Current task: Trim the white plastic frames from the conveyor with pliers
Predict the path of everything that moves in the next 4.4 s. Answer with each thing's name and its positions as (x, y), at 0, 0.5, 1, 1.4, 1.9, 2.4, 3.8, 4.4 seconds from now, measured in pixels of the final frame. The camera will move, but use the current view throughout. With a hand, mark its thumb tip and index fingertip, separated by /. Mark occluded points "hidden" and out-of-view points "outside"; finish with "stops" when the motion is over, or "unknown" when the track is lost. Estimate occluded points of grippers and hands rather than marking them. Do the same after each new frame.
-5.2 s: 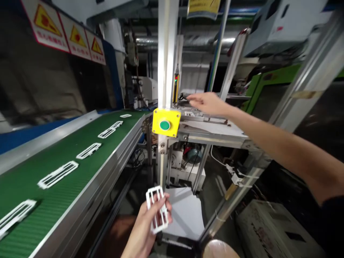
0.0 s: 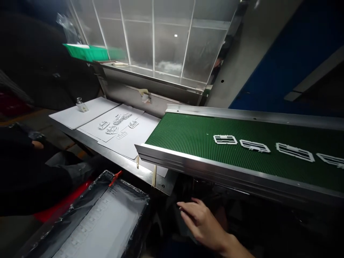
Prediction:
white plastic frame: (225, 140) (225, 140) (225, 140) (226, 130) (156, 229) (159, 230) outside outside
right hand: (184, 213)/(175, 205) (150, 183)/(153, 174) (173, 206)/(170, 200) (188, 203)/(184, 200) (165, 220)/(161, 225) (165, 222)/(165, 229) (154, 175)/(157, 171) (134, 162)/(143, 158)

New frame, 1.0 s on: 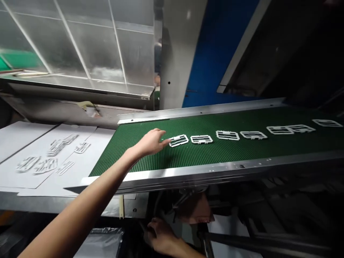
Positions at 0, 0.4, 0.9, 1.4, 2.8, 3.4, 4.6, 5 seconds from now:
white plastic frame: (178, 140) (171, 138) outside outside outside outside outside outside
cutting pliers with cream handles: (92, 199) (92, 199) (92, 199) (92, 199) (92, 199) (92, 199) outside outside
left hand: (169, 142)/(165, 137) (164, 144)/(165, 139) outside outside outside outside outside outside
right hand: (149, 235)/(146, 229) (161, 226)/(158, 222) outside outside (118, 209)/(123, 201) (86, 205)/(102, 191) outside outside

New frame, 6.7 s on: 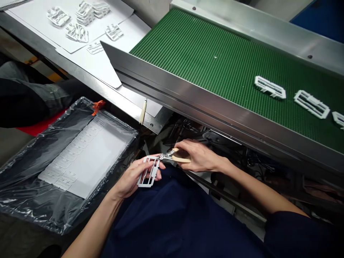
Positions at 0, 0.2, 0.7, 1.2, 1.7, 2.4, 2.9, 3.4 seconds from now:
white plastic frame: (148, 172) (148, 173) (148, 172) (147, 165) (146, 156) (155, 146) (160, 144) (168, 145)
cutting pliers with cream handles: (174, 156) (173, 157) (174, 157) (178, 146) (174, 146) (173, 144) (186, 144) (191, 150)
left hand: (155, 161)/(162, 156) (156, 162)/(164, 161) (156, 163)/(163, 162) (144, 149)/(160, 148) (141, 142)/(155, 140) (148, 138)/(151, 133) (159, 135)/(158, 136) (164, 129)/(168, 132)
right hand: (183, 162)/(176, 151) (182, 163)/(176, 154) (182, 162)/(178, 157) (174, 153)/(177, 153) (167, 155)/(169, 154) (164, 154)/(166, 152) (174, 150)/(177, 148) (177, 153)/(182, 151)

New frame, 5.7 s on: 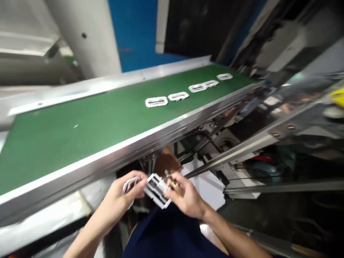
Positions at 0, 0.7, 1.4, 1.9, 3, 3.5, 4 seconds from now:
white plastic frame: (131, 185) (131, 217) (131, 226) (131, 229) (138, 229) (149, 203) (158, 181)
white plastic frame with prongs: (157, 191) (155, 230) (152, 250) (150, 256) (151, 246) (157, 211) (161, 185)
cutting pliers with cream handles: (171, 182) (162, 204) (158, 225) (165, 216) (171, 202) (178, 189) (186, 176)
left hand: (148, 184)/(148, 186) (145, 212)/(147, 218) (138, 223)/(138, 234) (143, 226)/(143, 237) (152, 223)/(154, 215) unknown
right hand: (165, 195)/(168, 189) (157, 227)/(160, 218) (154, 245)/(153, 236) (177, 214)/(169, 209) (175, 206)/(176, 201) (184, 179)/(184, 178) (190, 192)/(189, 179)

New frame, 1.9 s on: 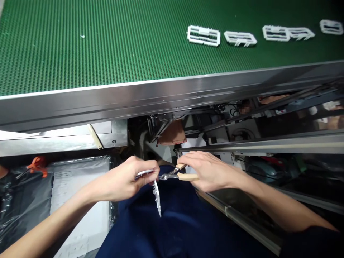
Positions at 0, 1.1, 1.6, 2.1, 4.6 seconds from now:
white plastic frame: (144, 173) (149, 174) (165, 158) (182, 140) hidden
white plastic frame with prongs: (157, 198) (157, 189) (172, 168) (187, 147) hidden
white plastic frame: (204, 36) (204, 36) (204, 36) (204, 36) (192, 26)
cutting pliers with cream handles: (176, 173) (184, 164) (198, 157) (214, 148) outside
left hand: (157, 175)/(155, 183) (164, 175)/(165, 169) unknown
right hand: (189, 177)/(182, 170) (188, 169)/(189, 165) (210, 149)/(208, 149) (214, 164)/(216, 151) (196, 8)/outside

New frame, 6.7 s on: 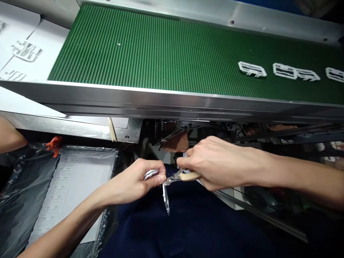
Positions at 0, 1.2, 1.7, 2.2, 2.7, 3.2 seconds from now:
white plastic frame: (151, 173) (148, 176) (146, 172) (145, 166) (144, 164) (141, 165)
white plastic frame: (166, 199) (154, 174) (152, 170) (145, 160) stops
cutting pliers with cream handles: (181, 176) (180, 158) (178, 155) (171, 148) (163, 154) (168, 149)
left hand: (166, 176)/(159, 184) (154, 159)/(163, 158) (152, 152)/(162, 154) (142, 142)/(154, 142) (133, 143)/(149, 139) (129, 144)/(144, 137)
right hand: (202, 170)/(198, 172) (187, 162)/(181, 155) (184, 157)/(184, 157) (166, 159)/(169, 158) (153, 167)/(158, 162) (160, 164)/(160, 160)

